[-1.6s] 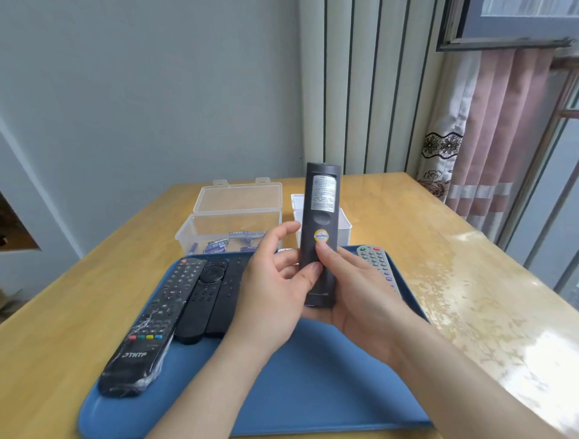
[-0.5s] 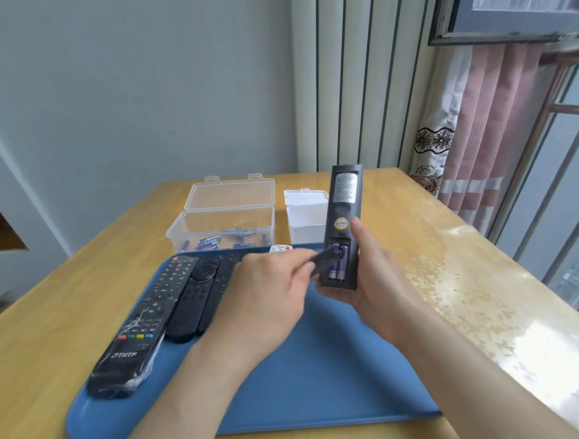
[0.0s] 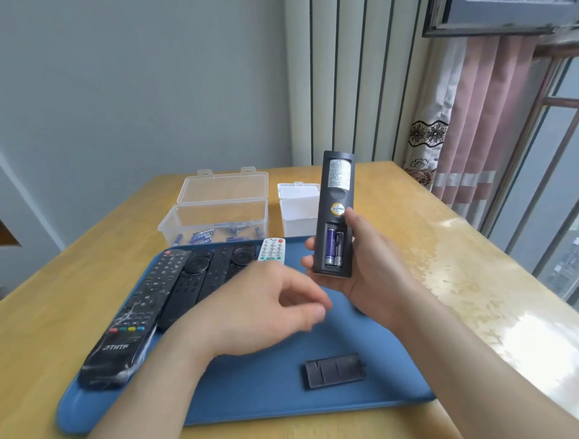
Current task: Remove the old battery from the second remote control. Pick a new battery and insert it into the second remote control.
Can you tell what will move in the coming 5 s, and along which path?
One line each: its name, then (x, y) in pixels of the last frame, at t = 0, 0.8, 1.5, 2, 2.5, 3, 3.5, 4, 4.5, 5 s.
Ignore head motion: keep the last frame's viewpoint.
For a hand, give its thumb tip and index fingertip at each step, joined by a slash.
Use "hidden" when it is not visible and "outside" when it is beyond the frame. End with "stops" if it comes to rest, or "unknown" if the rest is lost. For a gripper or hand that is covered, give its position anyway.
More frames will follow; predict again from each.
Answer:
dark-backed remote with white face: (336, 214) (305, 224) (295, 221) (311, 230) (316, 216) (319, 212) (318, 256) (312, 284) stops
purple battery: (329, 246) (301, 258) (272, 258) (253, 258) (255, 259) (257, 259) (259, 260) (277, 255) (316, 168) hidden
purple battery: (338, 248) (313, 264) (310, 270) (316, 259) (308, 251) (297, 236) (266, 254) (282, 253) (321, 190) (317, 222)
left hand: (326, 307)/(338, 304) (304, 267)/(304, 242) (303, 253)/(311, 230) (262, 241)/(268, 219) (320, 254)/(308, 261) (298, 241)/(299, 245) (264, 231)/(278, 240) (284, 229)/(300, 207) (307, 157)/(321, 139) (226, 178)/(246, 175)
right hand: (340, 209)/(317, 227) (317, 210)/(282, 235) (306, 213)/(277, 239) (328, 207)/(289, 239) (314, 211)/(286, 222) (319, 210)/(287, 223) (321, 249)/(314, 248) (308, 237)/(304, 255) (301, 173)/(294, 172) (314, 166)/(300, 169)

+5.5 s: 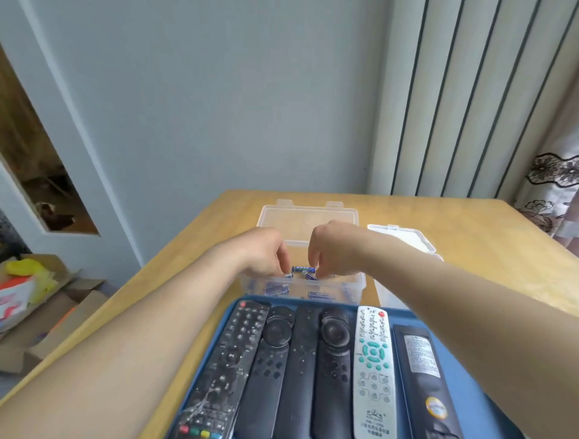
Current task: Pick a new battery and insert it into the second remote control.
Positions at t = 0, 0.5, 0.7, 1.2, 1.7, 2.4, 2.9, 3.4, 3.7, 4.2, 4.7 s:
blue battery: hidden hidden hidden hidden (270, 239) (279, 271) (288, 261) (296, 235) (301, 248) (309, 263) (318, 278)
silver battery: hidden hidden hidden hidden hidden (322, 260) (312, 245) (310, 240) (328, 239) (335, 245) (340, 243)
left hand: (283, 277)/(288, 275) (275, 279)/(280, 274) (279, 286)/(279, 273) (274, 296)/(276, 277) (268, 241)/(277, 240) (286, 261)/(266, 272) (293, 247)/(291, 249) (286, 229)/(293, 226) (291, 242)/(295, 242) (325, 297)/(311, 285) (278, 273)/(278, 263)
right hand: (315, 272)/(311, 263) (318, 269)/(314, 265) (310, 266)/(307, 270) (295, 268)/(293, 276) (283, 272)/(274, 275) (328, 259)/(329, 259) (315, 245)/(315, 245) (308, 246)/(303, 234) (319, 238)/(310, 240) (323, 257)/(325, 259) (334, 247)/(323, 255)

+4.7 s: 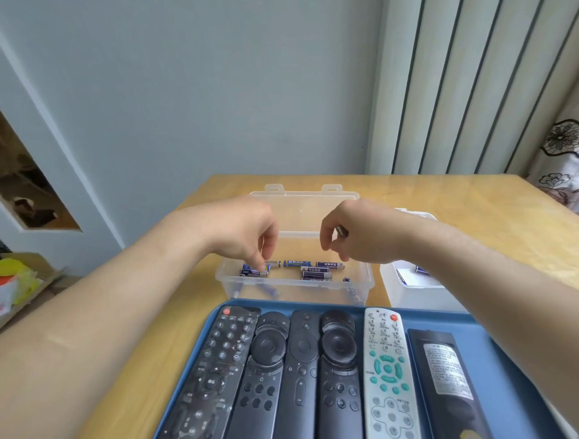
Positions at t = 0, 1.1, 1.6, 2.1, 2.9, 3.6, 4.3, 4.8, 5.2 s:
dark-backed remote with white face: (454, 396) (454, 396) (454, 396) (454, 396) (455, 389) (467, 300) (435, 293) (470, 312) (449, 314)
silver battery: (341, 233) (310, 247) (346, 251) outside (434, 398) outside outside outside outside
silver battery: hidden hidden (313, 238) (447, 437) outside outside outside (389, 408) (419, 429)
left hand: (268, 271)/(268, 259) (276, 270)/(273, 266) (312, 217)/(336, 221) (466, 421)/(461, 399) (415, 378)/(412, 384) outside outside/(493, 393) (405, 387)/(419, 336) (411, 369)/(425, 377)
right hand: (333, 238)/(321, 248) (299, 258)/(287, 243) (344, 257)/(356, 235) outside outside outside/(479, 347) (500, 421)/(444, 373) (515, 434)/(497, 404) outside/(445, 387)

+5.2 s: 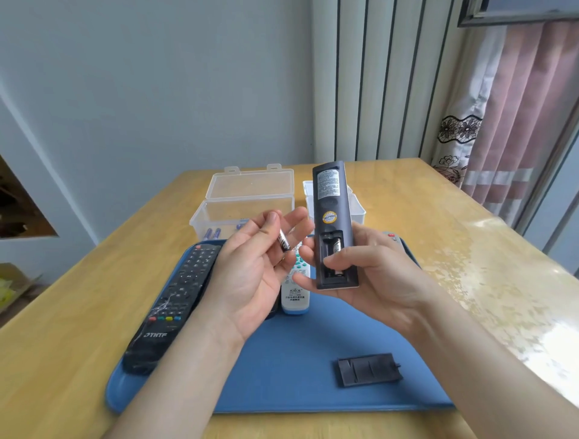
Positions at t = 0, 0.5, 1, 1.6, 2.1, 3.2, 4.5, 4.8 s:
dark-backed remote with white face: (333, 224) (330, 222) (337, 218) (384, 211) (358, 223) (348, 221) (368, 281) (368, 277)
black battery cover: (368, 369) (368, 369) (368, 369) (368, 369) (318, 244) (342, 250) hidden hidden
silver battery: (337, 254) (334, 259) (340, 257) (377, 234) (359, 251) hidden hidden hidden
silver battery: (282, 239) (322, 248) (332, 257) (369, 234) (350, 251) hidden hidden hidden
left hand: (278, 215)/(281, 214) (329, 235)/(323, 221) (335, 245)/(330, 230) (385, 334)/(369, 316) (325, 239)/(336, 234) (350, 278)/(339, 239) (378, 317)/(364, 291) (387, 309)/(359, 288)
right hand: (317, 266)/(300, 229) (337, 207)/(304, 218) (348, 199)/(309, 209) (359, 245)/(360, 218) (347, 215)/(328, 222) (358, 202)/(322, 210) (341, 273)/(358, 257) (383, 269)/(387, 271)

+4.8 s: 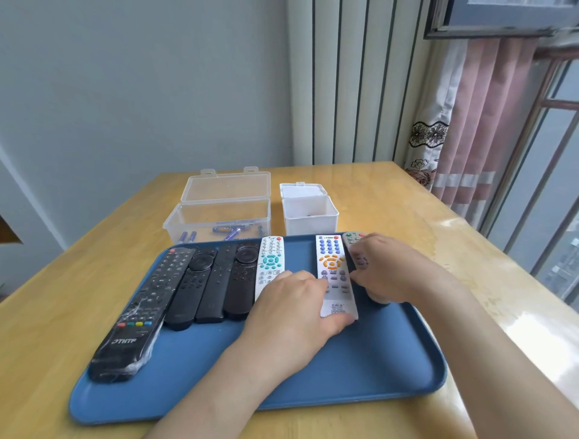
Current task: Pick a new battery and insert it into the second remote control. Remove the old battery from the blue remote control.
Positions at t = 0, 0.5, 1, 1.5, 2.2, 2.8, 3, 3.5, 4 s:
dark-backed remote with white face: (335, 275) (341, 275) (345, 279) (343, 316) stops
blue remote with white face: (270, 266) (270, 266) (287, 269) (275, 266) (312, 233) (309, 218) (320, 219) (312, 217) (295, 220)
blue battery cover: hidden hidden hidden (271, 285) (308, 271) (285, 237) (294, 274) (305, 372) (305, 372)
red and black battery: hidden hidden hidden hidden hidden (304, 248) (317, 241) (309, 239) (294, 244)
red and black battery: hidden hidden hidden hidden hidden (311, 250) (324, 246) (318, 239) (302, 244)
left hand: (356, 306)/(331, 287) (345, 300)/(330, 279) (290, 302)/(298, 273) (278, 261)/(275, 237) (306, 260)/(311, 214) (286, 231)/(280, 222) (302, 275)/(300, 256) (304, 276)/(313, 277) (286, 255)/(284, 233)
right hand: (354, 267)/(358, 269) (331, 267)/(335, 254) (332, 248)/(316, 240) (310, 237)/(303, 225) (311, 250)/(276, 237) (302, 226)/(287, 226) (315, 224)/(300, 223) (318, 222)/(292, 226) (303, 226)/(278, 231)

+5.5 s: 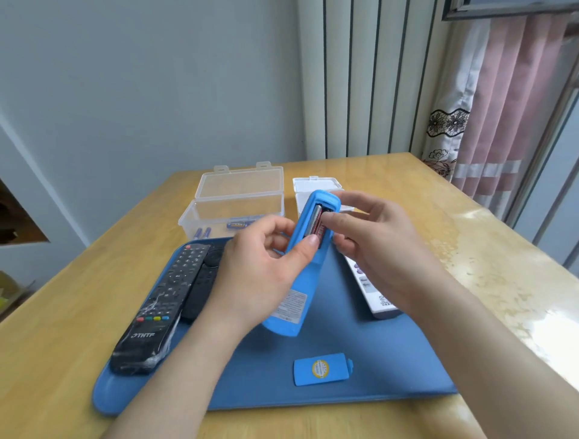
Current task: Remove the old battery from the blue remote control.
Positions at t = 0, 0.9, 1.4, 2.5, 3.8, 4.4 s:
blue remote with white face: (302, 263) (310, 271) (322, 273) (323, 269) (320, 230) (293, 217)
red and black battery: (321, 226) (316, 224) (325, 243) (330, 243) hidden hidden
red and black battery: (314, 221) (307, 223) (316, 237) hidden (352, 216) (295, 248)
left hand: (317, 239)/(307, 235) (315, 230)/(323, 237) (331, 235)/(332, 236) (341, 250)/(330, 237) (335, 254)/(330, 294) (276, 210)/(294, 242)
right hand: (318, 218)/(315, 204) (313, 225)/(297, 218) (310, 227)/(296, 234) (331, 244)/(293, 230) (329, 223)/(346, 199) (293, 241)/(281, 226)

